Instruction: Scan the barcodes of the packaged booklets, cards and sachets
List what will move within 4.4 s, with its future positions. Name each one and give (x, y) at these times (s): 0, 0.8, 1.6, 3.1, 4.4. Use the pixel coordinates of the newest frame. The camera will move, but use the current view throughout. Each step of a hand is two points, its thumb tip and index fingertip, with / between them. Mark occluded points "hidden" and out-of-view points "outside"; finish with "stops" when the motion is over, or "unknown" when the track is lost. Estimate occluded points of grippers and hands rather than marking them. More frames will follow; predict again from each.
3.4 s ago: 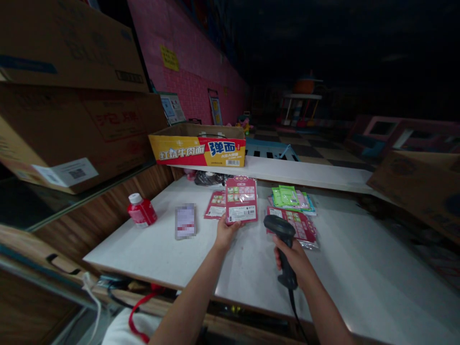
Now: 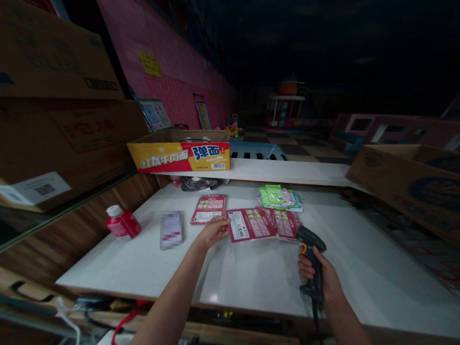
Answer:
black handheld barcode scanner: (313, 258) (267, 247) (297, 256) (311, 258) (311, 257)
red packaged booklet: (251, 224) (218, 203) (221, 204) (210, 210) (205, 210)
left hand: (231, 221)/(228, 221) (224, 224)/(220, 217) (226, 224)/(223, 217) (215, 229)/(218, 222) unknown
right hand: (311, 248)/(305, 251) (256, 239)/(260, 248) (291, 247)/(286, 250) (309, 249)/(303, 251) (309, 248)/(306, 253)

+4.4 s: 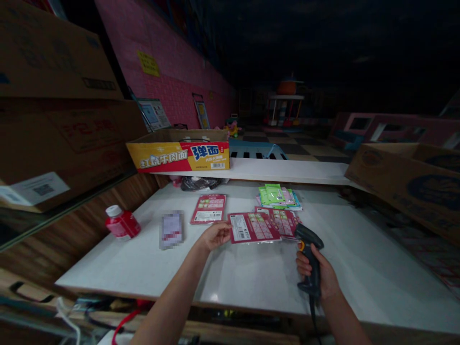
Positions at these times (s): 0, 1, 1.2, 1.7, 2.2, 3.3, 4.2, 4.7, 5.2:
black handheld barcode scanner: (310, 255) (266, 249) (267, 249) (302, 256) (310, 257) (311, 253) (312, 253) (313, 253) (296, 256)
red packaged booklet: hidden (220, 203) (220, 203) (206, 211) stops
red packaged booklet: (282, 221) (282, 221) (282, 221) (282, 221) (282, 221) (282, 221) (275, 221) (260, 223) (219, 206)
right hand: (308, 246)/(305, 251) (256, 237)/(258, 246) (259, 236)/(259, 246) (294, 244)/(292, 250) (306, 247)/(300, 250) (308, 243)/(301, 247) (308, 244)/(303, 247) (309, 244)/(305, 249) (288, 245)/(286, 249)

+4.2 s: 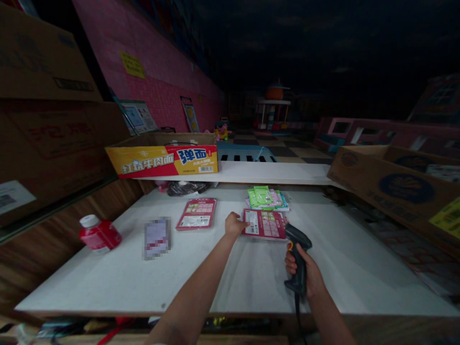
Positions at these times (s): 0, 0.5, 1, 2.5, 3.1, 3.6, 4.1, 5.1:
black handheld barcode scanner: (299, 253) (300, 254) (284, 257) (293, 260) stops
red packaged booklet: (264, 223) (248, 226) (206, 212) (199, 211) (196, 214) stops
red packaged booklet: hidden (265, 228) (265, 228) (265, 228) (265, 228) (265, 228) (265, 228) (239, 219)
left hand: (250, 226)/(241, 219) (230, 230)/(227, 225) (215, 231)/(211, 223) (202, 227)/(197, 224) (203, 233)/(202, 232) (204, 230)/(207, 228) (237, 229)/(238, 226) (224, 225)/(222, 222)
right hand: (295, 244)/(290, 248) (296, 245)/(292, 250) (275, 247)/(274, 251) (290, 251)/(285, 256) (291, 253)/(290, 259) (292, 252)/(290, 258) (291, 249)/(287, 253) (294, 249)/(286, 253)

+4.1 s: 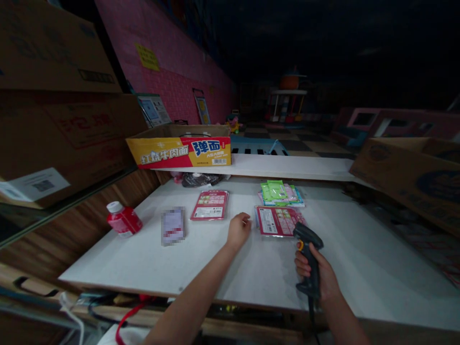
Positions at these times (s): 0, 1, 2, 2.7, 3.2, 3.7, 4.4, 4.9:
black handheld barcode scanner: (309, 253) (309, 254) (263, 243) (288, 246) (316, 253) stops
red packaged booklet: (279, 220) (252, 211) (216, 200) (209, 206) stops
left hand: (249, 221)/(250, 218) (237, 216)/(235, 213) (222, 220)/(220, 215) (210, 217)/(209, 219) (220, 221)/(222, 221) (216, 221)/(218, 217) stops
right hand: (307, 245)/(301, 248) (310, 245)/(301, 249) (252, 233)/(256, 242) (277, 236)/(278, 243) (312, 246)/(309, 249) (312, 246)/(310, 249) (313, 246)/(310, 249) (310, 244)/(307, 246)

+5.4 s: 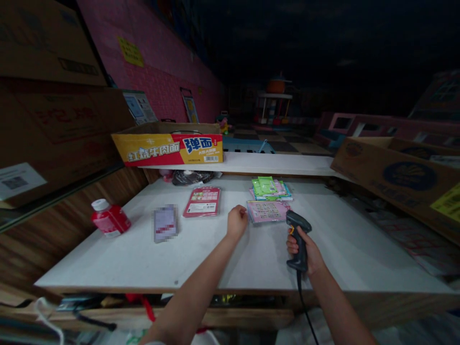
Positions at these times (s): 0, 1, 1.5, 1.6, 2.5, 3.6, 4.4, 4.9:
black handheld barcode scanner: (299, 237) (300, 238) (266, 243) (261, 244) (285, 236) (298, 234) stops
pink packaged card: (270, 211) (240, 208) (223, 197) (222, 197) (223, 201) (203, 203) stops
left hand: (245, 214)/(246, 212) (237, 219)/(235, 214) (230, 217)/(225, 210) (229, 217)/(224, 210) (229, 216)/(225, 212) (209, 227)/(211, 217) (254, 210)/(246, 208) (248, 214)/(243, 212)
right hand: (295, 228)/(292, 232) (297, 229)/(293, 233) (256, 235)/(260, 240) (250, 236)/(255, 241) (279, 227)/(275, 232) (294, 229)/(292, 231) (294, 224)/(289, 228) (294, 224)/(290, 228)

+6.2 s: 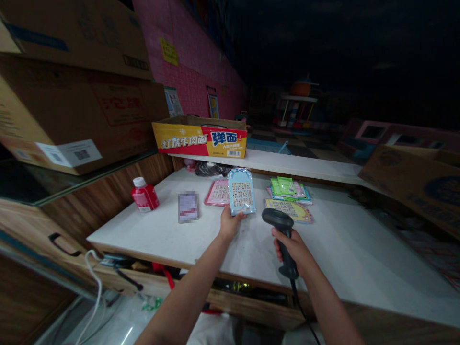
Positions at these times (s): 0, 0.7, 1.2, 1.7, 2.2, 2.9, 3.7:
black handheld barcode scanner: (282, 238) (320, 235) stops
light blue packaged card: (241, 192) (241, 193) (222, 189) stops
yellow packaged card: (289, 210) (289, 210) (289, 210) (289, 210) (289, 210) (283, 208) (250, 189)
left hand: (245, 212)/(240, 205) (245, 211)/(239, 206) (221, 195)/(218, 196) (224, 211)/(227, 202) (237, 207)/(240, 203) (268, 209)/(258, 201) (248, 210)/(245, 204)
right hand: (270, 228)/(275, 235) (317, 227)/(313, 231) (315, 227)/(311, 231) (315, 227)/(310, 230) (315, 225)/(309, 228) (317, 223)/(311, 227) (313, 224)/(309, 229)

